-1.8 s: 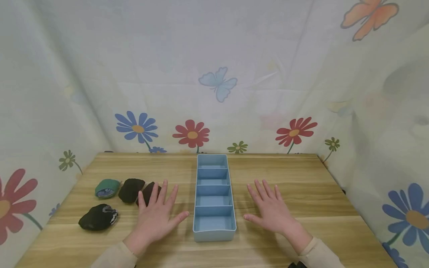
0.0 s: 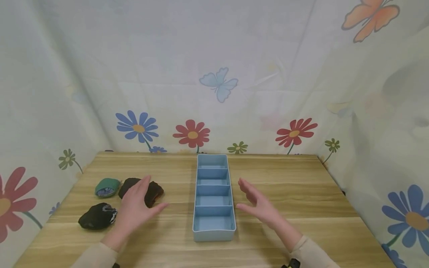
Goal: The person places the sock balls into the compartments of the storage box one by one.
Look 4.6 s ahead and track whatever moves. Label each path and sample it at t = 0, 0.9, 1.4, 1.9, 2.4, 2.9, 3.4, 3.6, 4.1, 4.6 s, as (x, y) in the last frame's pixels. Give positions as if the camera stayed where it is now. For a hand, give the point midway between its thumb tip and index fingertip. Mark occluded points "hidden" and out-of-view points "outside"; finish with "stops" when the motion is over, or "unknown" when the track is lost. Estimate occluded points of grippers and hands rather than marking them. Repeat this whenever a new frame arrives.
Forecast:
dark brown sock ball with orange mark: (153, 193) (153, 193) (151, 192) (151, 191) (154, 192) (156, 191) (163, 187) (165, 185) (175, 178) (182, 171)
left hand: (156, 187) (152, 187) (152, 188) (152, 189) (154, 190) (156, 189) (162, 184) (164, 181) (173, 174) (180, 167)
right hand: (234, 190) (229, 195) (226, 197) stops

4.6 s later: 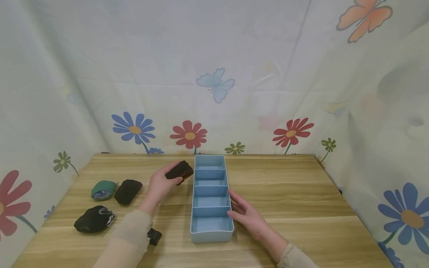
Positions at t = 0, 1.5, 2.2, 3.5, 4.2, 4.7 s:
dark brown sock ball with orange mark: (180, 172) (202, 158) (206, 159) (208, 165) stops
left hand: (178, 168) (200, 156) (205, 157) (203, 158) (196, 159) (192, 162)

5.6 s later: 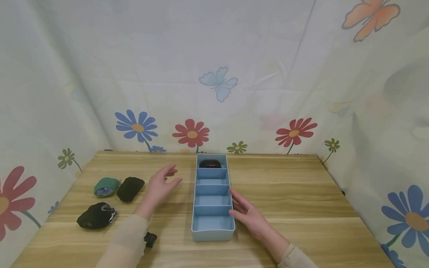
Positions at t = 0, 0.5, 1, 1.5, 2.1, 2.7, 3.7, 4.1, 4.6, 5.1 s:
black sock ball with white pattern: (97, 216) (97, 216) (97, 216) (97, 216) (97, 216) (97, 216) (100, 216) (101, 215) (102, 213) (107, 210)
left hand: (176, 170) (163, 175) (148, 180) (125, 186) (99, 201) (100, 206) (101, 209) (103, 209) (104, 207) (109, 204)

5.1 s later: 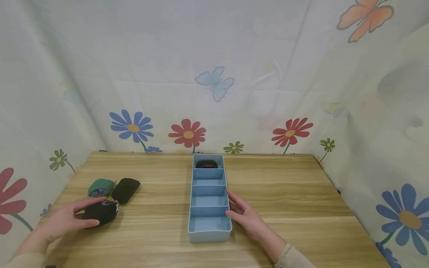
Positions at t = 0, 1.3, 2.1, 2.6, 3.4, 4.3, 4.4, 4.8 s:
black sock ball with white pattern: (101, 213) (131, 202) (154, 195) (164, 192) (186, 181) (203, 172) (205, 171) (208, 171)
left hand: (103, 206) (133, 196) (155, 191) (166, 187) (186, 177) (204, 169) (205, 169) (207, 169)

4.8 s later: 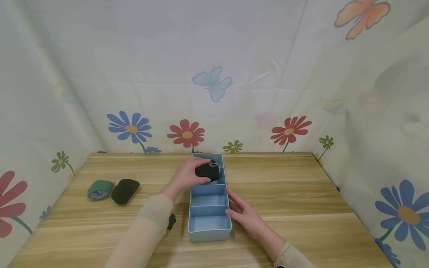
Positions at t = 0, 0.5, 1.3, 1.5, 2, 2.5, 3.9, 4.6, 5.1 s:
left hand: (207, 169) (208, 171) (207, 172) (205, 171) (200, 169) (192, 168) (151, 169) (134, 175) (131, 178)

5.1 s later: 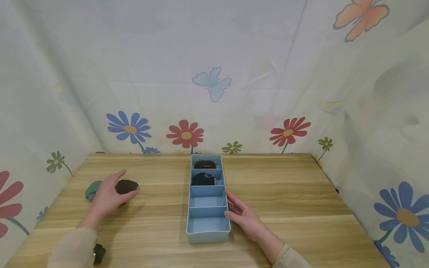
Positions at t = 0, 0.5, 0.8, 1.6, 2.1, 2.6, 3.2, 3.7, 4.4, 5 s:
plain black sock ball: (126, 188) (126, 188) (126, 190) (127, 190) (129, 190) (131, 190) (138, 188) (146, 187) (160, 185) (175, 182)
left hand: (129, 179) (131, 184) (131, 186) (129, 187) (129, 187) (132, 187) (138, 185) (146, 185) (161, 182) (176, 179)

